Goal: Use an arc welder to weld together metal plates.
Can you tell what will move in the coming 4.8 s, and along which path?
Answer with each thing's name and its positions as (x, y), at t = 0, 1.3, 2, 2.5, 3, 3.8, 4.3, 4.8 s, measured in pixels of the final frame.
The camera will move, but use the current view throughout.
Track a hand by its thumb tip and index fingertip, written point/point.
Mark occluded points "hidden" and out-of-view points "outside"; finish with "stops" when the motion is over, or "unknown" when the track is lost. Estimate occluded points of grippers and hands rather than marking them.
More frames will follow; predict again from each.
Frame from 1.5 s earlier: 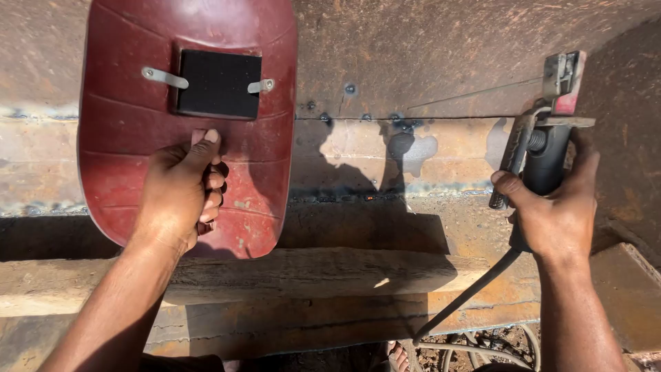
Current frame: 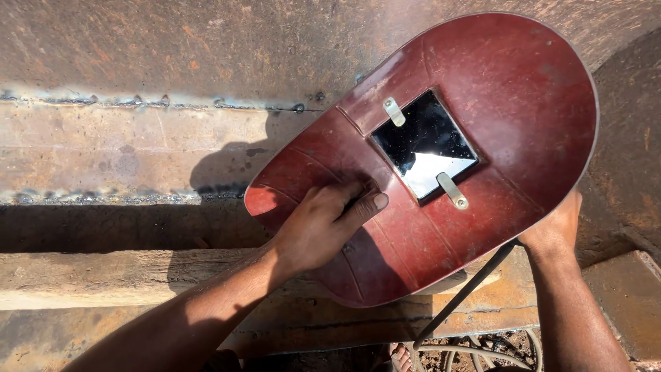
red handheld welding shield: (423, 160) (413, 158) (292, 98) (383, 138) (418, 161) (415, 161) (391, 136) (295, 99)
left hand: (383, 199)/(365, 213) (377, 194)/(361, 208) (290, 119)/(290, 159) (356, 175)/(342, 189) (375, 195)/(365, 199) (373, 196)/(362, 204) (358, 174)/(348, 194) (291, 117)/(294, 155)
right hand: (496, 185)/(519, 167) (496, 171)/(553, 139) (505, 171)/(581, 134) (497, 173)/(566, 136) (495, 171)/(539, 143) (495, 169)/(535, 143) (502, 160)/(578, 128) (515, 166)/(580, 131)

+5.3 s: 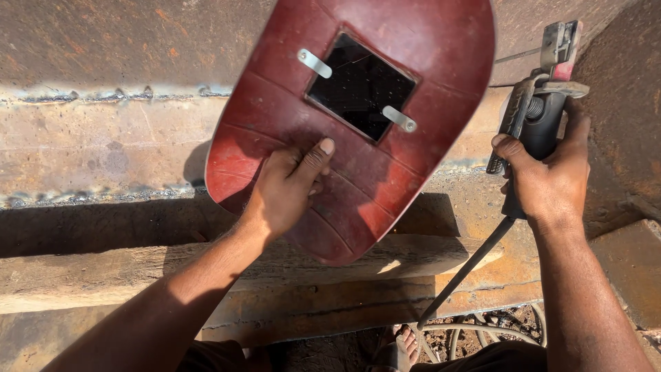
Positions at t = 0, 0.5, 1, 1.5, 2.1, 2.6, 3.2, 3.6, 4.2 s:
red handheld welding shield: (349, 109) (407, 141) (405, 141) (405, 140) (248, 83) (295, 90) (391, 124) (394, 127) (341, 99)
black electrode holder with rod and cable: (540, 120) hidden hidden hidden (543, 116) (538, 116) (539, 136) (539, 143) (538, 113)
left hand: (329, 141)/(324, 179) (364, 179)/(355, 190) (363, 178)/(356, 185) (364, 178)/(354, 194) (255, 96)/(265, 136) (284, 113)/(291, 152) (351, 165)/(340, 188) (353, 168)/(348, 186) (318, 132)/(318, 165)
right hand: (501, 143)/(567, 103) (500, 139)/(555, 107) (500, 142)/(554, 107) (498, 142)/(546, 111) (502, 142)/(571, 103) (498, 142)/(565, 99) (492, 136)/(559, 107) (489, 130)/(555, 100) (502, 146)/(568, 99)

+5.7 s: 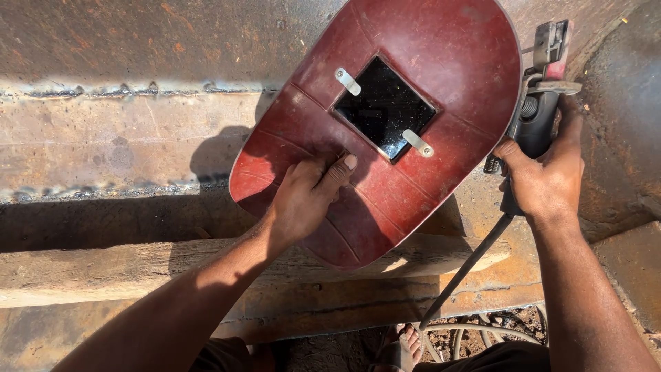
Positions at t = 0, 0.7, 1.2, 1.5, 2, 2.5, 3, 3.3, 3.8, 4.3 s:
red handheld welding shield: (377, 124) (375, 123) (300, 90) (315, 94) (382, 123) (397, 134) (397, 134) (395, 133) (304, 90) (320, 96)
black electrode holder with rod and cable: (535, 120) (527, 119) (538, 116) (537, 117) (533, 120) (535, 136) (534, 136) (534, 137) (532, 116) (532, 117)
left hand: (352, 158)/(342, 188) (350, 158)/(339, 188) (295, 115)/(297, 153) (305, 121)/(306, 158) (352, 160)/(342, 179) (362, 172)/(360, 171) (362, 173)/(359, 176) (362, 172)/(357, 179) (298, 115)/(301, 155) (308, 122)/(311, 159)

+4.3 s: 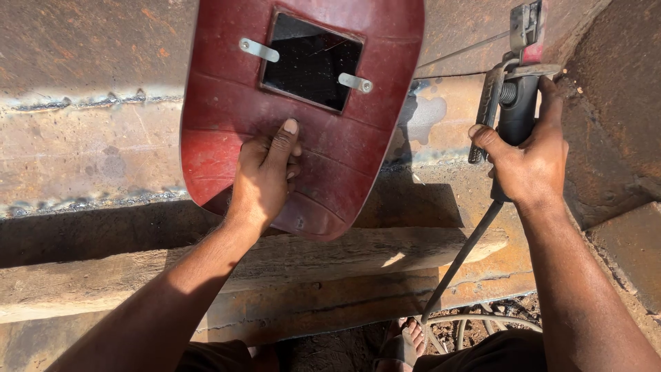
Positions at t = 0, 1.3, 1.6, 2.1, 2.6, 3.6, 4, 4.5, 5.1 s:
red handheld welding shield: (302, 97) (379, 125) (372, 121) (285, 91) (298, 95) (374, 119) (373, 118) (236, 75) (263, 65)
black electrode holder with rod and cable: (515, 105) (519, 121) (518, 112) (511, 103) (510, 105) (514, 121) (514, 120) (495, 96) (510, 105)
left hand: (291, 124)/(298, 161) (344, 168)/(342, 175) (339, 163)/(334, 180) (277, 116)/(283, 154) (288, 123)/(294, 158) (342, 162)/(334, 183) (340, 160)/(334, 184) (240, 98)/(256, 138) (271, 91)/(279, 134)
right hand: (475, 133)/(544, 80) (476, 125)/(529, 81) (470, 127)/(534, 82) (472, 132)/(540, 77) (471, 132)/(540, 77) (467, 124)/(532, 82) (469, 124)/(532, 83) (458, 126)/(522, 70) (473, 129)/(540, 85)

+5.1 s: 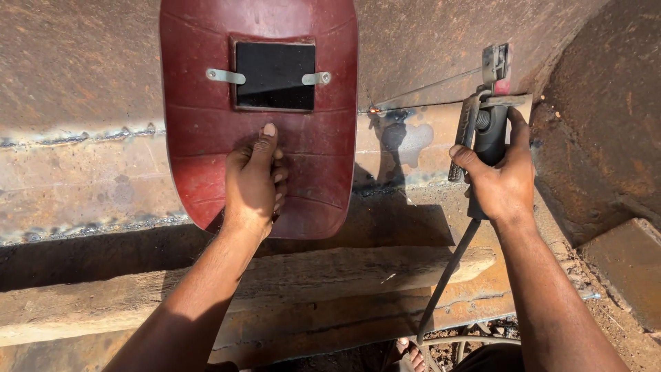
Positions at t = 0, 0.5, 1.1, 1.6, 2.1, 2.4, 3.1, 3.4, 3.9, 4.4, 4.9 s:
red handheld welding shield: (260, 101) (282, 113) (379, 152) (376, 149) (376, 151) (376, 151) (261, 100) (261, 104) (361, 143) (378, 153) (377, 151)
black electrode holder with rod and cable: (489, 130) (485, 134) (491, 155) (489, 156) (488, 147) (488, 141) (488, 128) (485, 131) (485, 135) hidden hidden
left hand: (267, 124)/(275, 161) (285, 134)/(288, 169) (361, 183)/(353, 201) (360, 181)/(348, 211) (362, 181)/(351, 208) (361, 181)/(348, 215) (266, 120)/(274, 157) (265, 123)/(273, 160) (349, 172)/(344, 191) (361, 182)/(353, 195) (359, 180)/(353, 189)
right hand: (456, 152)/(515, 112) (454, 154)/(511, 115) (454, 148)/(509, 117) (448, 149)/(504, 115) (451, 143)/(495, 111) (448, 146)/(494, 110) (457, 152)/(511, 108) (455, 152)/(509, 110) (447, 153)/(505, 115) (448, 147)/(496, 114) (451, 146)/(497, 114)

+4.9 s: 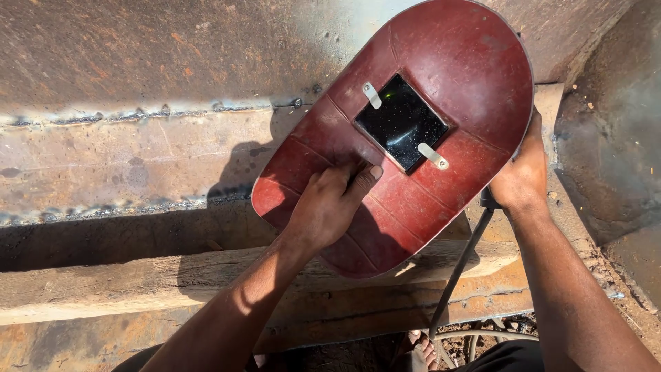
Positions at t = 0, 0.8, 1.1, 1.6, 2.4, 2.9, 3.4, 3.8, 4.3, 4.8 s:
red handheld welding shield: (396, 136) (294, 89) (275, 85) (330, 101) (391, 138) (392, 138) (348, 109) (272, 91) (285, 93) (361, 115)
black electrode holder with rod and cable: hidden (511, 112) (507, 115) (502, 117) (510, 143) (509, 145) (519, 108) (501, 112) (492, 117) (493, 120)
left hand: (376, 167)/(368, 176) (297, 109)/(298, 148) (277, 98)/(285, 138) (323, 124)/(320, 164) (375, 167)/(367, 172) (376, 166)/(369, 176) (340, 137)/(336, 171) (280, 107)/(288, 144) (287, 110)/(297, 146) (352, 145)/(341, 175)
right hand: (472, 132)/(522, 100) (476, 138)/(537, 90) (475, 136)/(536, 93) (472, 140)/(531, 97) (468, 131)/(521, 94) (468, 131)/(518, 95) (479, 139)/(546, 88) (466, 137)/(527, 91) (460, 140)/(518, 95) (460, 141)/(516, 95)

